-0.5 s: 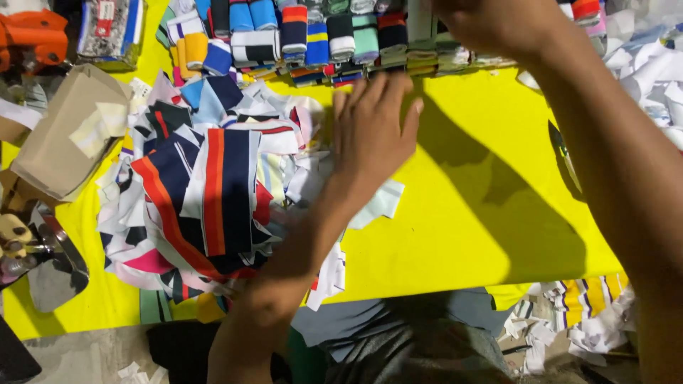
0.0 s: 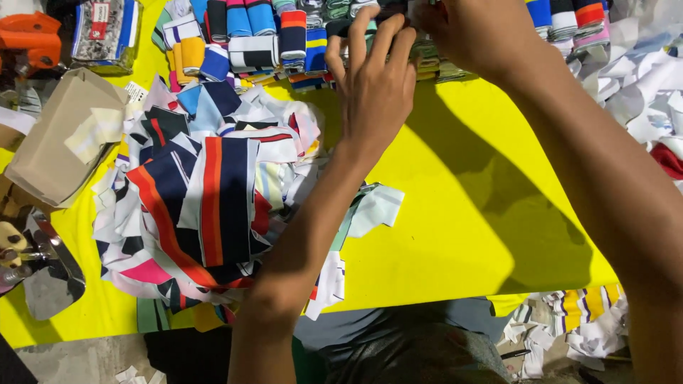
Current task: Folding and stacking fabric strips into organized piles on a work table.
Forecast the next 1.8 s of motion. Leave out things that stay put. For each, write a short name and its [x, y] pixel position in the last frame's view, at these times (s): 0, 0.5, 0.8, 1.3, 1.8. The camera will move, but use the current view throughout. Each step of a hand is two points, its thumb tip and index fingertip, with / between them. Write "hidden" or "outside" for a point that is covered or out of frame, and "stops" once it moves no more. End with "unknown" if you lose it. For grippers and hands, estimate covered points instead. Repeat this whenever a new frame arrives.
navy, orange and white striped fabric strip: [221, 201] [221, 201] [221, 201] [329, 152] [376, 161]
left hand: [401, 57]/[413, 35] [398, 75]/[411, 58] [392, 162]/[397, 157] [318, 185]/[307, 166] [392, 184]/[373, 173]

